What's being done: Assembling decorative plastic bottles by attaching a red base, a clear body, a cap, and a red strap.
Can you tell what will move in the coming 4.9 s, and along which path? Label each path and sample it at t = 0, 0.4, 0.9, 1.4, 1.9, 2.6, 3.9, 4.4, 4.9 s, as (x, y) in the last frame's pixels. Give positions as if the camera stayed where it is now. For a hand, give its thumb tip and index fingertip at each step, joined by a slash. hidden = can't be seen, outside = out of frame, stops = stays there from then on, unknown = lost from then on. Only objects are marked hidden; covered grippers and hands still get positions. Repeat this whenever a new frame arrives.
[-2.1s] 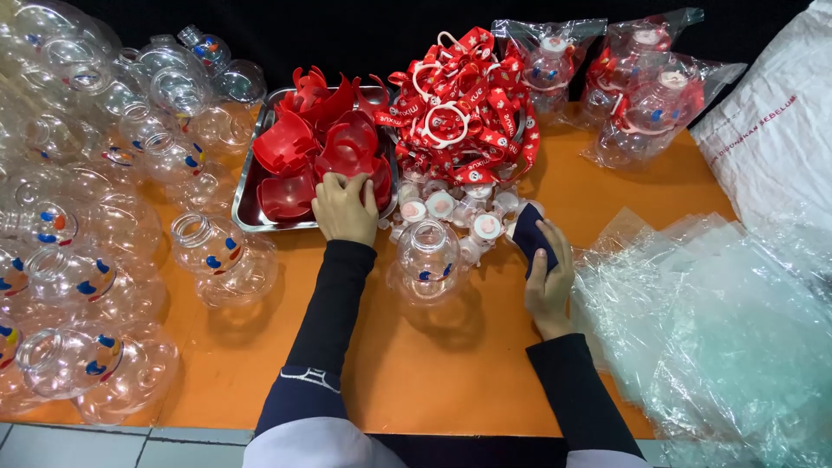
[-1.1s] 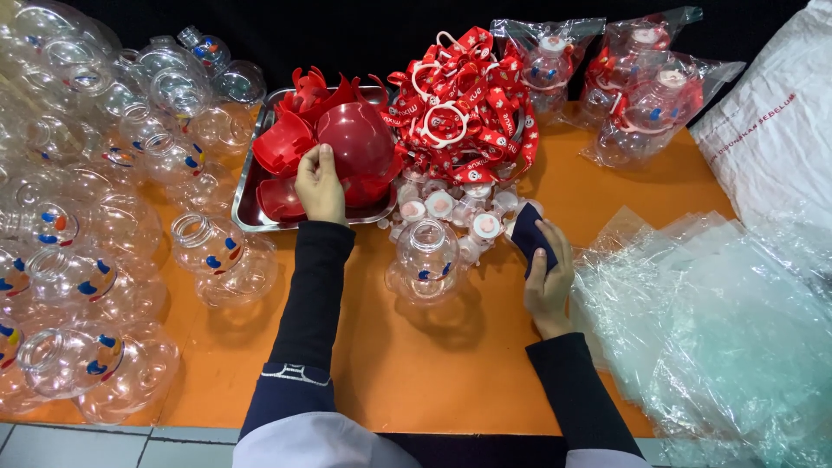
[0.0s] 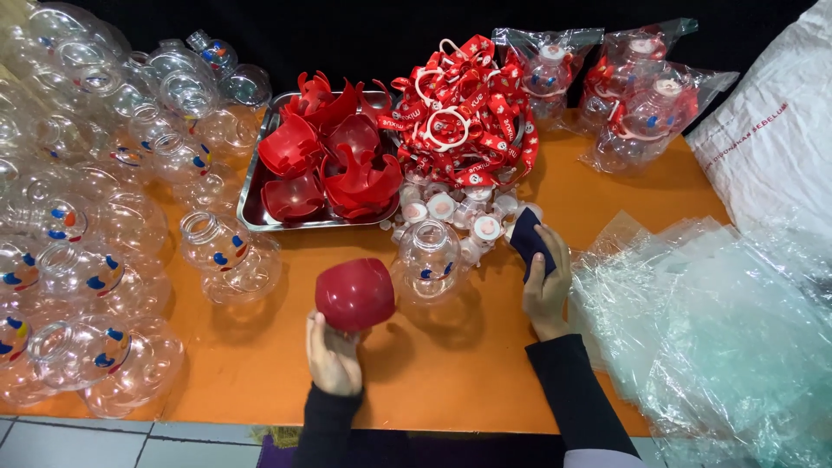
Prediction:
red plastic bottle base: (355, 294) (350, 303) (412, 346) (458, 335) (472, 340) (458, 354) (442, 345) (446, 348) (447, 352)
dark blue cloth: (530, 241) (527, 257) (520, 344) (470, 370) (456, 372) (485, 337) (465, 351) (474, 334) (479, 335)
left hand: (321, 316)/(327, 313) (315, 327)/(328, 305) (401, 373)/(407, 360) (447, 371)/(457, 342) (451, 385)/(468, 387) (458, 380)/(471, 351) (422, 366)/(432, 329) stops
right hand: (541, 254)/(538, 228) (536, 271)/(533, 245) (535, 371)/(525, 333) (461, 408)/(450, 370) (447, 408)/(431, 373) (483, 365)/(469, 331) (464, 388)/(446, 356) (480, 365)/(463, 329) (483, 361)/(468, 324)

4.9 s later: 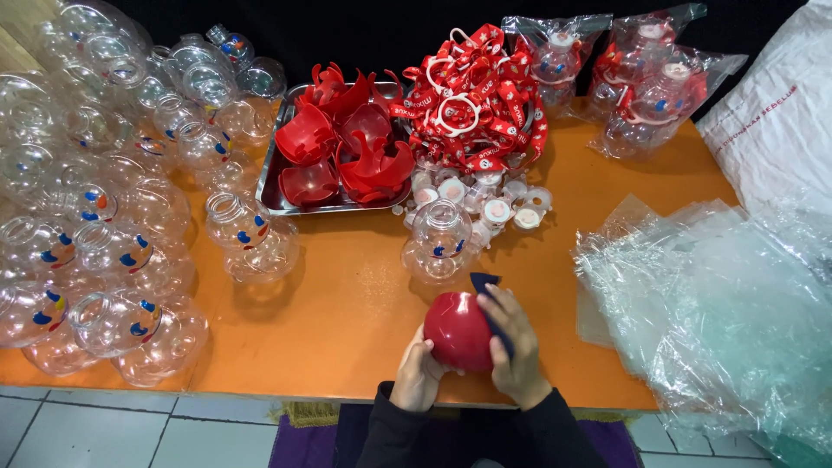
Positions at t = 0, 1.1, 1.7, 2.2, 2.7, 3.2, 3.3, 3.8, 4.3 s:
red plastic bottle base: (460, 330) (458, 311) (454, 308) (442, 304) (460, 310) (457, 328) (452, 330) (455, 339) (454, 340)
dark blue cloth: (491, 309) (450, 337) (444, 345) (451, 339) (460, 339) (491, 301) (483, 305) (463, 300) (466, 299)
left hand: (432, 338)/(444, 309) (418, 354)/(456, 325) (406, 331)/(442, 313) (410, 328)/(443, 313) (429, 338)/(454, 318) (429, 336)/(462, 318) (428, 338)/(459, 318) (439, 336)/(466, 323) (441, 340)/(467, 334)
right hand: (495, 334)/(481, 299) (442, 383)/(425, 343) (445, 382)/(424, 353) (444, 381)/(428, 349) (454, 373)/(432, 342) (492, 322)/(482, 287) (479, 336)/(470, 298) (455, 320)/(440, 301) (458, 323)/(442, 303)

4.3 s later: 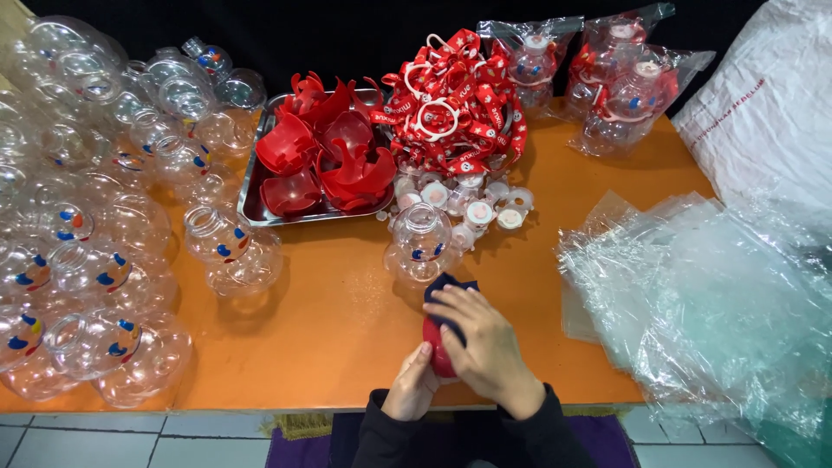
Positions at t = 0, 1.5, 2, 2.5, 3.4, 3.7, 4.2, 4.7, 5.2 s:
red plastic bottle base: (441, 343) (466, 324) (444, 337) (436, 325) (417, 313) (417, 322) (418, 322) (420, 322) (443, 326)
dark blue cloth: (449, 302) (439, 317) (477, 322) (477, 314) (447, 333) (465, 315) (468, 313) (505, 312) (482, 325)
left hand: (427, 344)/(453, 336) (418, 346)/(431, 320) (409, 338)/(436, 318) (395, 336)/(420, 314) (383, 322)/(425, 300) (385, 323)/(423, 307) (382, 321)/(421, 308) (381, 322)/(416, 307) (409, 332)/(421, 299)
right hand: (441, 326)/(425, 306) (422, 351)/(412, 319) (478, 361)/(467, 323) (478, 343)/(472, 306) (435, 367)/(421, 338) (459, 348)/(455, 309) (466, 345)/(462, 307) (528, 323)/(515, 293) (495, 335)/(487, 303)

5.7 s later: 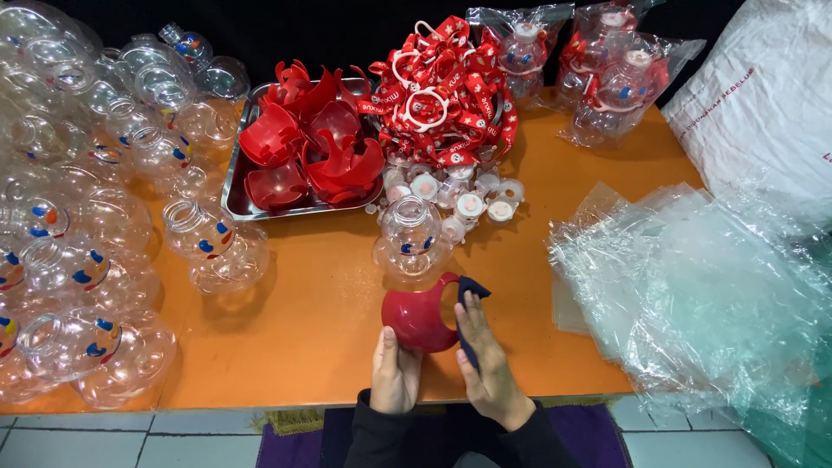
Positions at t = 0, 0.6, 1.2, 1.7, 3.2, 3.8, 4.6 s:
dark blue cloth: (469, 312) (466, 307) (456, 315) (465, 308) (431, 339) (441, 328) (437, 328)
left hand: (386, 328)/(403, 301) (394, 323)/(417, 301) (384, 326)/(408, 304) (383, 325)/(403, 301) (393, 325)/(429, 312) (394, 326)/(423, 310) (393, 327)/(422, 308)
right hand: (460, 348)/(460, 307) (460, 339)/(457, 297) (449, 354)/(438, 318) (465, 337)/(454, 299) (422, 380)/(401, 347) (435, 361)/(414, 335) (425, 368)/(407, 337)

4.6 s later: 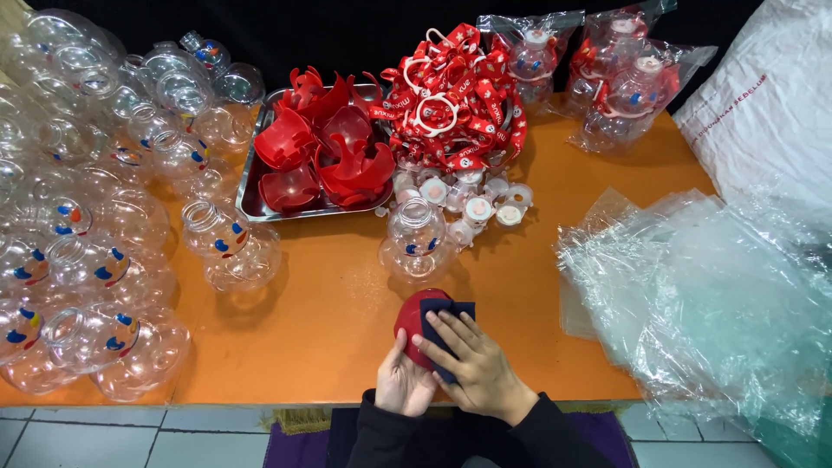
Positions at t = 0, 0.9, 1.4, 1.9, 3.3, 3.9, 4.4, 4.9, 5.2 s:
red plastic bottle base: (425, 325) (435, 311) (429, 312) (430, 329) (450, 325) (492, 300) (472, 325) (451, 308) (448, 310)
dark blue cloth: (446, 331) (438, 340) (443, 327) (451, 322) (490, 303) (525, 301) (509, 299) (447, 337) (468, 316)
left hand: (402, 330)/(430, 311) (404, 336)/(432, 322) (411, 339)/(435, 320) (426, 341)/(450, 321) (446, 355)/(464, 341) (490, 362)/(454, 291) (439, 312)/(457, 293) (418, 303)/(432, 287) (424, 306)/(438, 285)
right hand: (434, 371)/(415, 340) (424, 381)/(407, 347) (424, 370)/(407, 337) (440, 357)/(423, 324) (511, 298)/(484, 278) (504, 301)/(499, 297) (502, 297)/(488, 278) (436, 363)/(429, 321) (441, 350)/(454, 302)

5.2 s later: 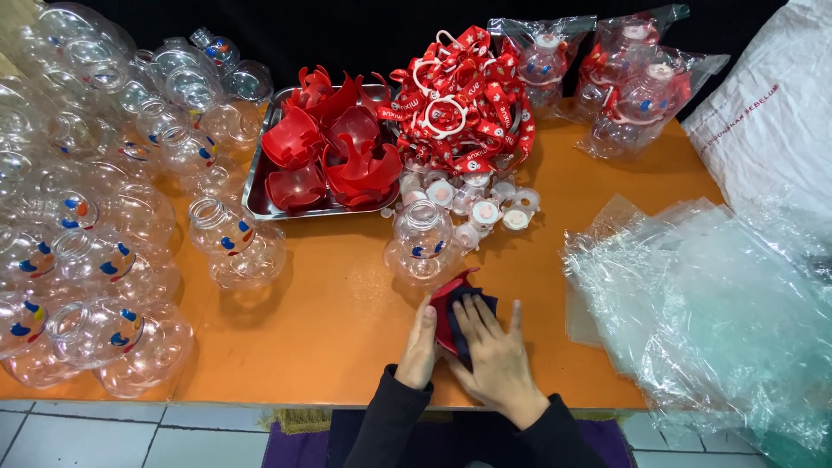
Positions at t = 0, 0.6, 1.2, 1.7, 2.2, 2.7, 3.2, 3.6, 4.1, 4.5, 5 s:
dark blue cloth: (471, 319) (471, 319) (456, 322) (464, 322) (472, 325) (472, 330) (464, 336) (456, 320) (485, 314) (462, 331) (458, 316)
right hand: (444, 353)/(457, 304) (467, 360)/(454, 308) (443, 368)/(440, 316) (455, 368)/(450, 311) (476, 372)/(459, 311) (472, 376)/(459, 316) (468, 388)/(450, 328) (453, 371)/(439, 317) (482, 358)/(469, 302) (468, 379)/(448, 327) (463, 367)/(437, 314)

